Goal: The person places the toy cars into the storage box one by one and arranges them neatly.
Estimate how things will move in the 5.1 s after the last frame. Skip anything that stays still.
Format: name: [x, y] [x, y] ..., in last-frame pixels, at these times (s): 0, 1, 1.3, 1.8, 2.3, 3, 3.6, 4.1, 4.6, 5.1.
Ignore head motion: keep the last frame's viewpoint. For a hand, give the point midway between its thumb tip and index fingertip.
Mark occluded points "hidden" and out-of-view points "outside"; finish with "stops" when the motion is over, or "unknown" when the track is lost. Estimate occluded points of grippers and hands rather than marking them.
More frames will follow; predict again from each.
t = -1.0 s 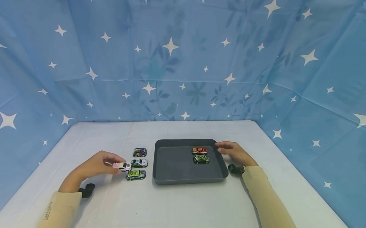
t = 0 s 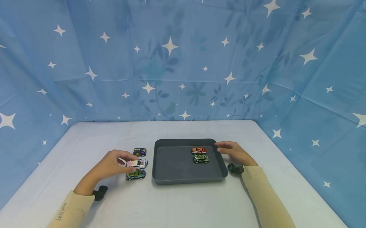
white and pink toy car: [136, 164] [146, 161] [154, 161] [162, 161] [170, 160] [181, 163] [187, 161] [193, 164] [198, 165] [202, 168]
left hand: [140, 167] [149, 164] [156, 163] [164, 163] [173, 163] [185, 164] [191, 163] [197, 165] [203, 166] [207, 168]

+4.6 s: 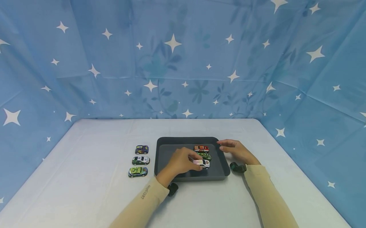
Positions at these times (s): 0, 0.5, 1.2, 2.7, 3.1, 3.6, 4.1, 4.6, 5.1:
left hand: [205, 165] [209, 167] [208, 169] [196, 158] [184, 150] [168, 140] [154, 138] [144, 142] [143, 147]

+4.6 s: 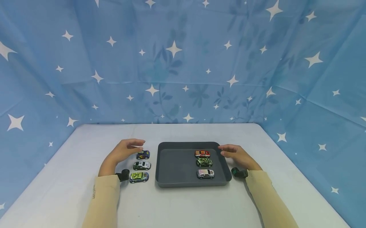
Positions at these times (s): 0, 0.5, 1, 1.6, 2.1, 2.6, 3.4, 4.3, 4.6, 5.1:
dark purple toy car: [143, 155] [143, 155] [143, 154] [142, 153] [142, 144] [147, 141] [159, 143] [177, 143] [179, 144] [181, 148]
left hand: [146, 147] [145, 151] [144, 154] [143, 153] [144, 144] [149, 141] [161, 143] [179, 142] [181, 144] [183, 147]

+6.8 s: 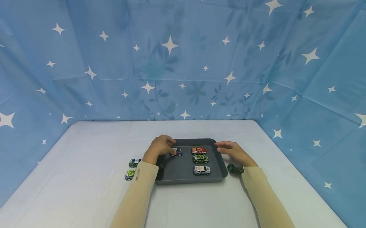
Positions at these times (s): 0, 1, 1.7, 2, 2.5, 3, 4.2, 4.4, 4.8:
left hand: [178, 148] [169, 150] [163, 152] [158, 153] [145, 153] [141, 157] [139, 163] [139, 161] [141, 158]

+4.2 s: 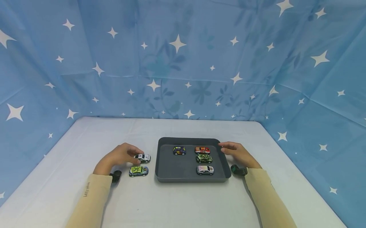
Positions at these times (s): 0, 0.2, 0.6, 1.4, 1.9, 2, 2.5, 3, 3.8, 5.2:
white and green toy car: [142, 158] [142, 157] [143, 154] [146, 149] [150, 149] [152, 148] [156, 150] [162, 152] [173, 150] [183, 153]
left hand: [143, 160] [143, 159] [145, 155] [148, 149] [152, 149] [153, 149] [158, 150] [164, 152] [175, 150] [185, 153]

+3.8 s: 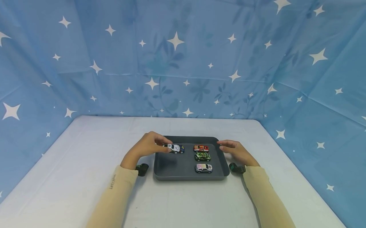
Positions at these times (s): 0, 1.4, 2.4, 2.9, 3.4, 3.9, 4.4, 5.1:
white and green toy car: [172, 148] [181, 151] [180, 157] stops
left hand: [173, 148] [184, 152] [182, 156] [181, 152] [175, 150] [168, 152] [160, 155] [150, 161]

